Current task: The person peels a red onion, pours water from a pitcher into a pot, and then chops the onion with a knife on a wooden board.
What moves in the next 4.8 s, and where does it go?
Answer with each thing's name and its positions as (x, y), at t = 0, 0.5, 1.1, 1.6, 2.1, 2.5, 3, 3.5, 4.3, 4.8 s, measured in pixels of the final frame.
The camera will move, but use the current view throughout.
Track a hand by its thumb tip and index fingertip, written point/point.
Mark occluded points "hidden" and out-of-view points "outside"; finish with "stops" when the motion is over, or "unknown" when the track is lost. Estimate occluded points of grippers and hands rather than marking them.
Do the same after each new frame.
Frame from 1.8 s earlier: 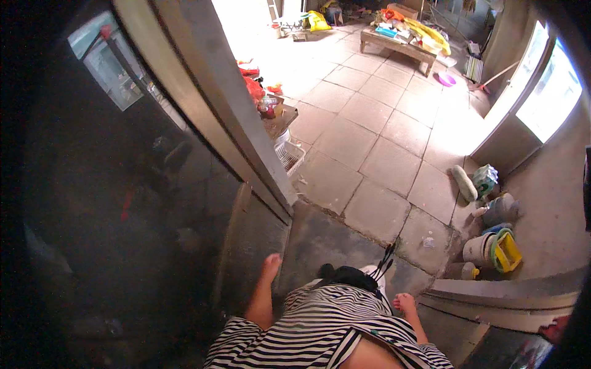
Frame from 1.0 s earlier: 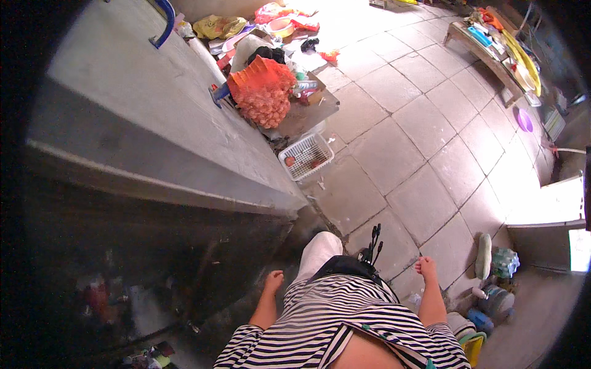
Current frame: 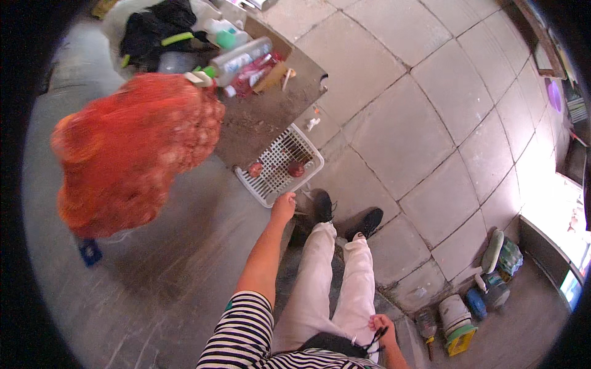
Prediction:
red onion: (295, 169) (295, 171) (301, 173) (419, 225) hidden hidden hidden hidden hidden hidden
left hand: (292, 199)/(293, 196) (295, 175)/(290, 173) (295, 177)/(292, 181) (402, 232)/(396, 221) unknown
right hand: (376, 317)/(372, 318) (381, 323)/(377, 324) (388, 310)/(382, 309) (448, 277)/(449, 261) unknown

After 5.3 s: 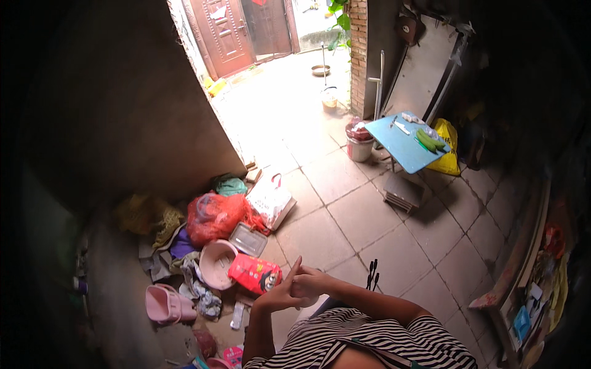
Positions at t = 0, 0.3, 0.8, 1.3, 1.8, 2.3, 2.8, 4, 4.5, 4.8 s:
red onion: (304, 289) (293, 203) (287, 129) (290, 92) (298, 78) (320, 66) (329, 64) (339, 59) stops
left hand: (306, 304)/(298, 260) (298, 207)/(289, 187) (288, 123)/(282, 124) (289, 89)/(288, 92) (297, 74)/(297, 77) (315, 61)/(321, 66) (326, 60)/(329, 65) (339, 58)/(339, 57) stops
right hand: (293, 277)/(288, 278) (301, 189)/(295, 195) (293, 122)/(291, 127) (304, 90)/(304, 94) (349, 104)/(347, 106) (360, 130)/(360, 134) (367, 114)/(369, 120) (344, 59)/(344, 59) stops

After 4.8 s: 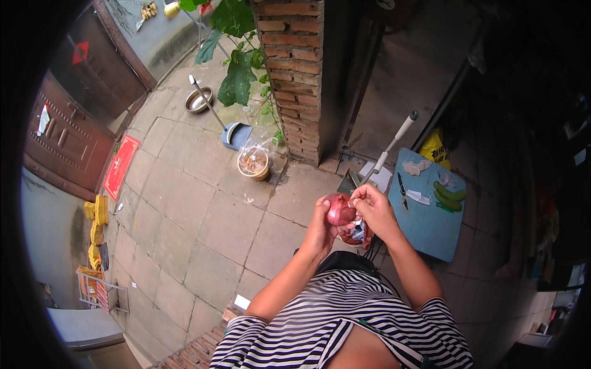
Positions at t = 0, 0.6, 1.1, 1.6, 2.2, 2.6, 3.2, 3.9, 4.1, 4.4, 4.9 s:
red onion: (339, 209) (337, 215) (335, 221) (337, 222) (328, 222) (326, 227) (323, 214) (327, 228) (328, 221) (328, 217) (330, 225)
left hand: (328, 200)/(338, 196) (325, 198)/(340, 201) (327, 200)/(339, 205) (331, 206)/(340, 209) (328, 216)/(330, 211) (326, 218)/(335, 213) (327, 217)/(320, 200) (322, 219)/(329, 214) (326, 216)/(327, 205) (328, 215)/(326, 203) (323, 219)/(334, 214)
right hand: (355, 201)/(353, 200) (347, 206)/(347, 200) (347, 211)/(349, 207) (350, 209)/(347, 208) (338, 211)/(336, 211) (338, 216)/(336, 214) (349, 197)/(352, 198) (336, 222)/(334, 216) (336, 219)/(338, 213) (343, 213)/(345, 210) (345, 211)/(343, 206)

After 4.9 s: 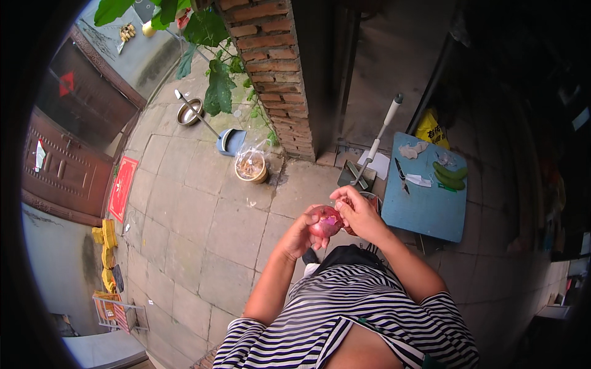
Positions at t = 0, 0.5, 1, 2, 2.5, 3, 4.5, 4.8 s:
red onion: (325, 221) (325, 224) (324, 220) (323, 213) (325, 210) (318, 210) (328, 205) (329, 204)
left hand: (316, 216)/(328, 210) (321, 219)/(326, 210) (321, 218)/(324, 203) (321, 215)/(321, 197) (327, 214)/(323, 195) (314, 210)/(315, 196) (327, 210)/(322, 191) (328, 209)/(324, 191)
right hand: (339, 205)/(336, 200) (334, 215)/(332, 211) (335, 209)/(336, 206) (342, 199)/(339, 201) (338, 199)/(343, 197) (369, 187)/(373, 188) (363, 181)/(366, 181) (381, 197)/(380, 196)

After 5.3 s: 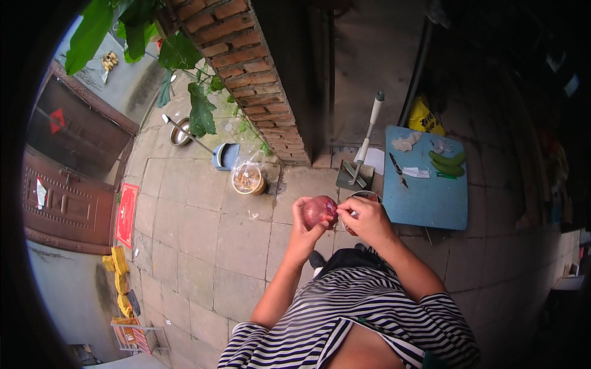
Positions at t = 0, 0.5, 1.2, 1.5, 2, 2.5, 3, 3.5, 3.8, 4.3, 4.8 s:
red onion: (320, 212) (327, 216) (330, 245) (331, 235) (334, 225) (333, 229) (317, 221) (329, 236) (330, 234) (333, 233) (337, 228)
left hand: (327, 221)/(312, 200) (327, 221)/(324, 202) (324, 236)/(337, 223) (329, 237)/(338, 217) (336, 234)/(330, 208) (333, 233)/(329, 210) (314, 220)/(316, 209) (332, 238)/(336, 220) (330, 240)/(332, 216) (331, 234)/(335, 213) (325, 216)/(337, 212)
right hand: (342, 212)/(345, 209) (356, 196)/(352, 189) (344, 238)/(339, 233) (347, 226)/(347, 223) (353, 212)/(354, 211) (355, 217)/(352, 215) (357, 223)/(357, 218) (342, 235)/(338, 229) (345, 229)/(341, 226) (353, 221)/(351, 219) (351, 241)/(354, 237)

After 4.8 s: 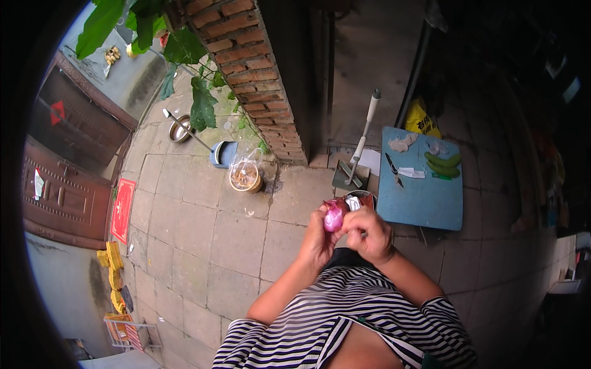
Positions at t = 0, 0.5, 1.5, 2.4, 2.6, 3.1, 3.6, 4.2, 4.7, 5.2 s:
red onion: (334, 216) (329, 211) (328, 215) (332, 221) (329, 224) (328, 228) (326, 215) (328, 218) stops
left hand: (322, 205)/(334, 203) (334, 210)/(321, 194) (327, 203)/(332, 198) (327, 203)/(339, 212) (327, 205)/(337, 214) (328, 210)/(339, 222) (319, 201)/(329, 200) (329, 211)/(334, 205) (338, 220)/(333, 203) (335, 220)/(333, 201)
right hand: (348, 227)/(351, 223) (345, 212)/(348, 201) (349, 214)/(350, 209) (350, 221)/(348, 214) (347, 224)/(342, 215) (340, 231)/(340, 225) (345, 208)/(347, 208) (357, 196)/(353, 195) (348, 216)/(348, 208) (349, 205)/(350, 201)

